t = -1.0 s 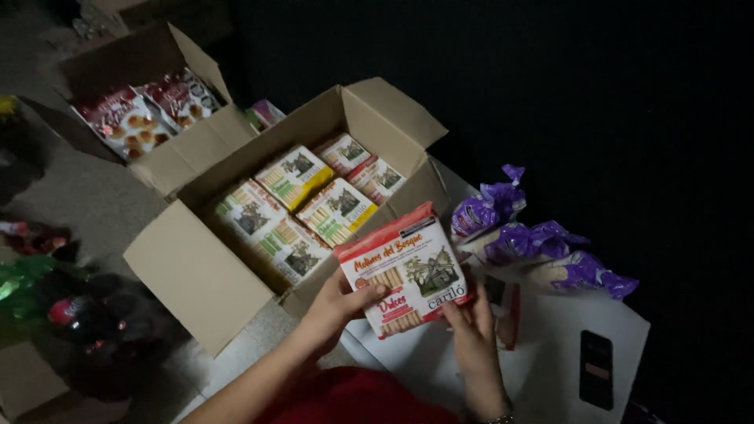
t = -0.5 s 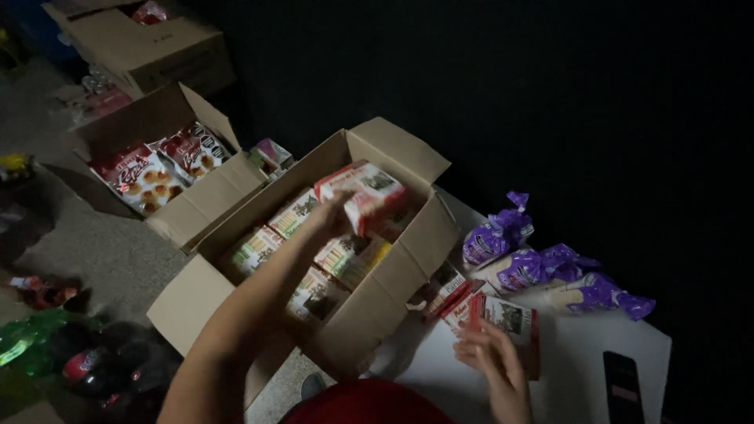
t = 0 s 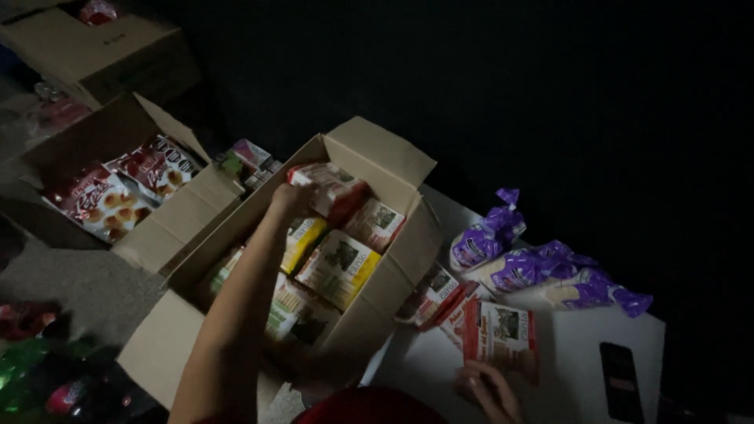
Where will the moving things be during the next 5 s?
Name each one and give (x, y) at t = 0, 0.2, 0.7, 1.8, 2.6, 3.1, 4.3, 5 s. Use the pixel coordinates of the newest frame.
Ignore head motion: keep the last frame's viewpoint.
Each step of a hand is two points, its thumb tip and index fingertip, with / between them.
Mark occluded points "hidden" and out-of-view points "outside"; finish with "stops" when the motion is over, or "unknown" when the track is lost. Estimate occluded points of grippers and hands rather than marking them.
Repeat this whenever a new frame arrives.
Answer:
red and white breadstick pack: (430, 294) (430, 294) (430, 294) (430, 294) (392, 354) (399, 356) (380, 219) (375, 218)
left hand: (318, 210)/(312, 191) (315, 200)/(306, 211) (323, 219)/(316, 219) (337, 206)/(329, 184) (384, 308)/(377, 298) (388, 300)/(382, 300) (349, 230)/(350, 225) (386, 241)/(377, 205)
right hand: (472, 371)/(463, 365) (465, 358)/(454, 353) (455, 370)/(445, 362) (472, 357)/(477, 343) (375, 373)/(401, 331) (402, 367)/(420, 332) (467, 352)/(460, 333) (518, 352)/(535, 347)

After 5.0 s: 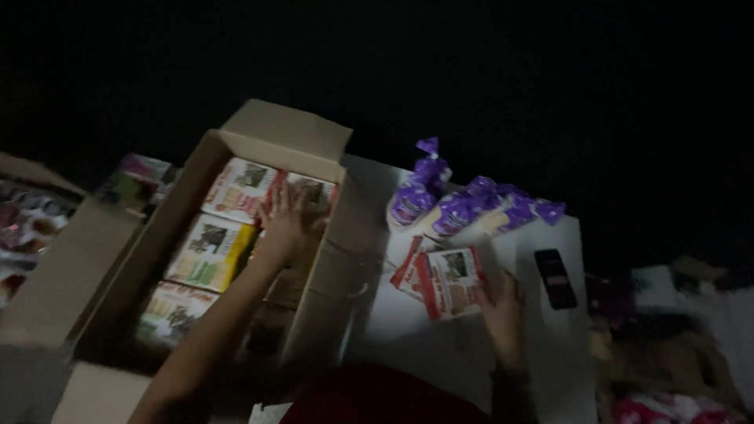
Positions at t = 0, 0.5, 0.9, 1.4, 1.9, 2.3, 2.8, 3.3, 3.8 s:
red and white breadstick pack: (452, 281) (448, 279) (414, 275) (259, 190) (237, 178) (240, 180) (232, 183) stops
red and white breadstick pack: (413, 270) (413, 270) (413, 270) (413, 270) (413, 270) (413, 270) (431, 278) (424, 281) (398, 277)
left hand: (325, 220)/(305, 186) (338, 269)/(330, 230) (380, 294)/(370, 249) (234, 195)/(242, 201) (272, 206)/(221, 175) (271, 212)/(231, 173) (293, 246)/(291, 216) (293, 244)/(295, 223) (325, 260)/(322, 238)
right hand: (474, 285)/(486, 276) (470, 292)/(463, 295) (438, 296)/(439, 274) (446, 301)/(434, 290) (438, 310)/(426, 307) (447, 291)/(450, 286) (434, 258)/(446, 268) (433, 261)/(440, 270) (390, 268)/(408, 259)

